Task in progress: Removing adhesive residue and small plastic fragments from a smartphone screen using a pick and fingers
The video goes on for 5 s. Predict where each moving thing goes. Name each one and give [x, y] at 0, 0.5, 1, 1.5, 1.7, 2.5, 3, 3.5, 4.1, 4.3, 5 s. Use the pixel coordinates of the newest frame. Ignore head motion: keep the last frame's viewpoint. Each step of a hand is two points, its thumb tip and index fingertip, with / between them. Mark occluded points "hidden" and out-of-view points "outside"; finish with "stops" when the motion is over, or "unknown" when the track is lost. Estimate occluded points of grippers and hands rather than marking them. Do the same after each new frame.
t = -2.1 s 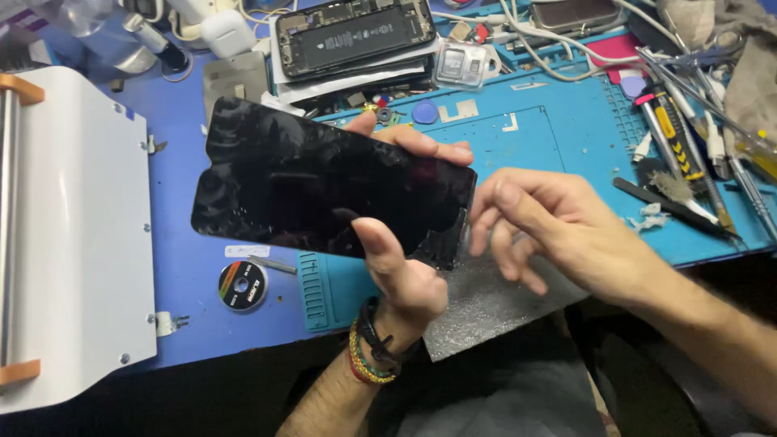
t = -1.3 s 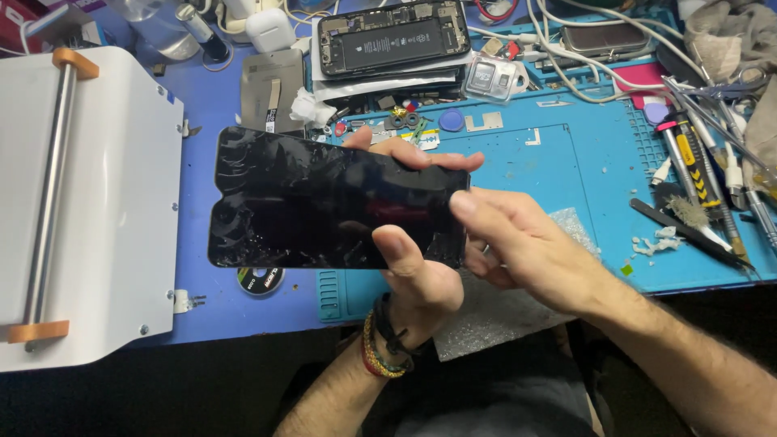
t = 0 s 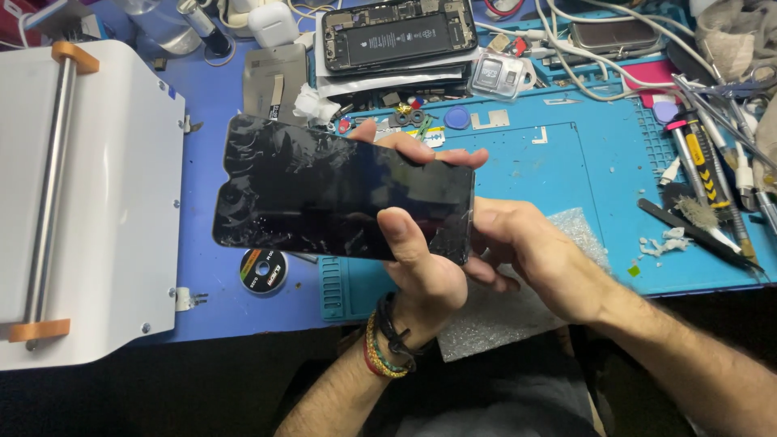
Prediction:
black smartphone screen: [346, 193] [351, 188] [355, 191] [355, 184] [352, 180] [356, 178] [361, 181] [364, 180] [365, 184] [366, 188] [359, 178]
left hand: [387, 218]/[377, 130] [391, 211]/[386, 132] [410, 223]/[392, 132] [396, 216]/[392, 125] [381, 204]/[382, 124] [382, 223]/[390, 125] [389, 229]/[395, 124] [398, 227]/[399, 126] [414, 234]/[405, 127] [414, 235]/[408, 129] [398, 211]/[399, 127]
right hand: [469, 217]/[470, 262] [491, 191]/[469, 261] [470, 201]/[473, 255] [465, 207]/[471, 259] [474, 244]/[467, 258] [464, 210]/[468, 257] [473, 214]/[472, 254] [475, 217]/[470, 254] [472, 212]/[491, 249] [480, 211]/[486, 263] [500, 214]/[483, 242]

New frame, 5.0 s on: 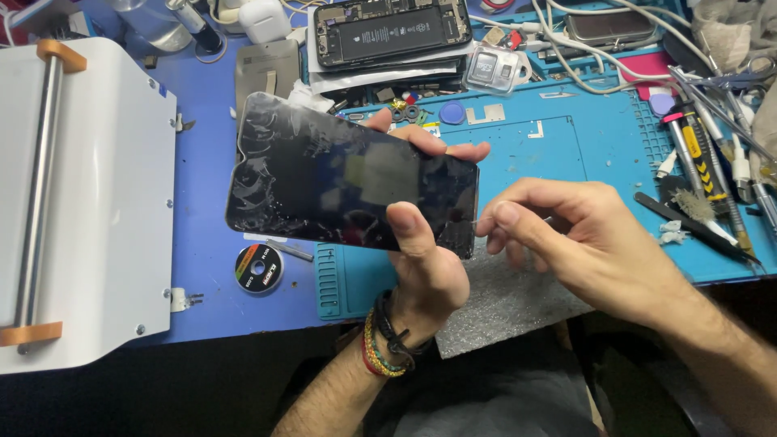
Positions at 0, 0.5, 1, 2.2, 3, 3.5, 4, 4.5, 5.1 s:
black smartphone screen: [353, 176] [370, 193] [360, 176] [358, 171] [357, 165] [354, 178] [349, 178] [371, 204] [362, 202]
left hand: [393, 209]/[394, 123] [440, 213]/[411, 127] [407, 195]/[401, 124] [337, 228]/[391, 115] [353, 222]/[396, 121] [334, 225]/[426, 164] [330, 236]/[377, 123] [400, 275]/[402, 127] [416, 236]/[478, 199]
right hand: [497, 210]/[480, 238] [485, 234]/[504, 250] [508, 218]/[527, 233] [477, 226]/[489, 233] [515, 222]/[498, 216] [474, 228]/[513, 195] [499, 220]/[528, 194] [470, 251]/[489, 234] [482, 234]/[497, 242]

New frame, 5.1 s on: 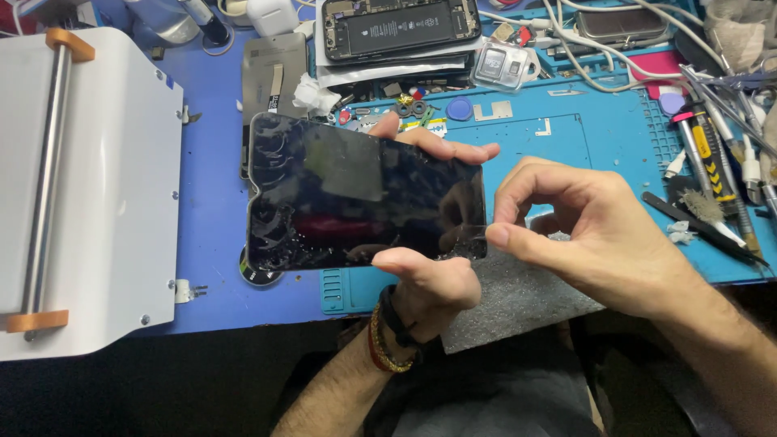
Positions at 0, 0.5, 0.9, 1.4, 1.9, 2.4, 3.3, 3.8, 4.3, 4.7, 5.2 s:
black smartphone screen: [368, 197] [373, 158] [387, 166] [378, 172] [379, 164] [442, 142] [428, 144] [397, 141] [395, 143] [403, 142] [416, 141]
small clump of adhesive residue: hidden hidden hidden hidden hidden hidden hidden [489, 224] [541, 201] [673, 177] [664, 186]
left hand: [422, 232]/[484, 196] [361, 216]/[407, 112] [382, 235]/[425, 113] [389, 206]/[486, 164] [359, 208]/[411, 109] [404, 143]/[484, 117] [392, 144]/[470, 114] [379, 184]/[437, 106] [356, 164]/[435, 99] [360, 165]/[444, 97] [377, 163]/[460, 102]
right hand: [488, 231]/[504, 239] [500, 238]/[502, 219] [486, 228]/[511, 219] [497, 218]/[528, 214] [499, 234]/[528, 226] [496, 233]/[522, 211] [516, 205]/[501, 208] [488, 240]/[501, 218] [550, 202]/[529, 192] [673, 172]/[655, 168] [688, 176]/[692, 170]

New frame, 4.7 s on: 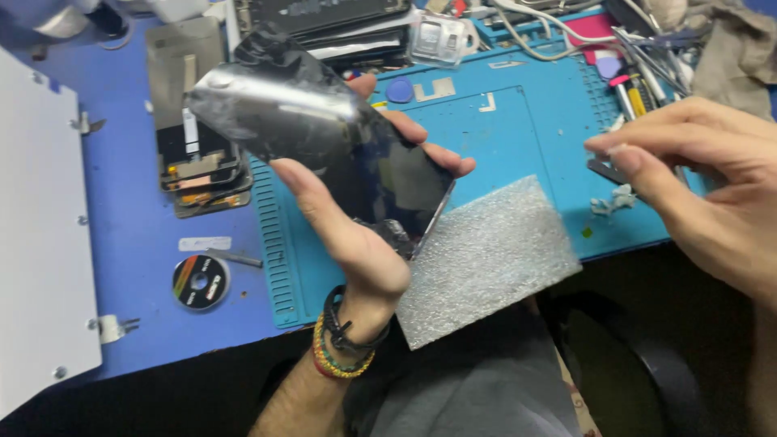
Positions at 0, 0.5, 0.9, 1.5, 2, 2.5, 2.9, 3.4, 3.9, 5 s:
black smartphone screen: [328, 136] [342, 134] [343, 132] [343, 133] [342, 133] [341, 133] [340, 134] [321, 149] [306, 216] [309, 234]
small clump of adhesive residue: [611, 151] [603, 158] [598, 163] [600, 162] [591, 168] [582, 173] [581, 193] stops
left hand: [278, 169]/[370, 81] [296, 164]/[388, 85] [304, 162]/[393, 88] [311, 158]/[394, 86] [309, 159]/[392, 87] [314, 156]/[390, 85] [317, 154]/[389, 85] [277, 183]/[347, 80] [414, 198]/[331, 129] [409, 218]/[318, 140]
right hand: [613, 141]/[596, 138] [628, 142]/[631, 136] [610, 166]/[598, 177] [622, 167]/[607, 165] [648, 169]/[602, 172] [602, 173]/[589, 162] [607, 185]/[616, 176] [546, 210]/[527, 189] [443, 175]/[437, 245] [437, 172]/[456, 229]

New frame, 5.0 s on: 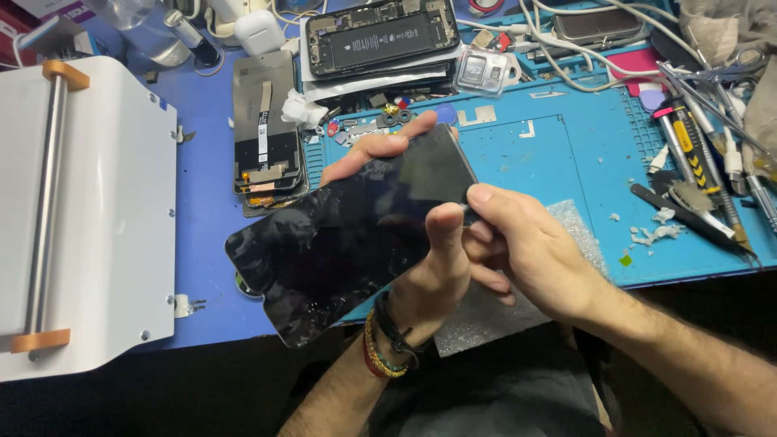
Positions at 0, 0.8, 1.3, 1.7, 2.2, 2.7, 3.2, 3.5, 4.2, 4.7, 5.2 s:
left hand: [446, 218]/[374, 154] [459, 188]/[510, 258] [440, 203]/[366, 147] [455, 201]/[494, 255] [446, 212]/[373, 148] [447, 222]/[373, 152] [446, 220]/[368, 150] [435, 230]/[365, 149] [438, 250]/[371, 147] [445, 248]/[384, 149] [431, 256]/[380, 150]
right hand: [473, 189]/[488, 242] [480, 222]/[485, 235] [471, 220]/[466, 228] [478, 197]/[487, 239] [483, 194]/[485, 236] [478, 196]/[491, 243] [477, 196]/[490, 240] [509, 187]/[487, 247] [492, 188]/[464, 218] [494, 203]/[454, 215] [489, 208]/[467, 227]

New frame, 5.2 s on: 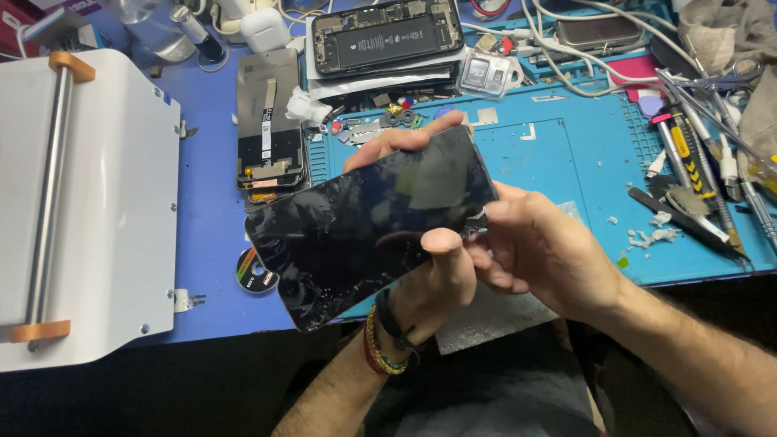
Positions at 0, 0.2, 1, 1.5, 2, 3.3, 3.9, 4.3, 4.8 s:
black smartphone screen: [374, 222] [376, 219] [390, 195] [400, 195] stops
left hand: [444, 248]/[392, 146] [436, 237]/[386, 135] [458, 178]/[409, 128] [408, 167]/[408, 143] [392, 163]/[416, 141] [380, 166]/[416, 143] [367, 170]/[408, 145] [380, 171]/[418, 147] [368, 170]/[413, 145]
right hand: [495, 207]/[472, 226] [461, 209]/[483, 233] [474, 196]/[484, 219] [458, 212]/[493, 246] [470, 217]/[458, 246] [477, 234]/[465, 249] [490, 235]/[462, 252] [468, 230]/[477, 252] [460, 228]/[471, 254]

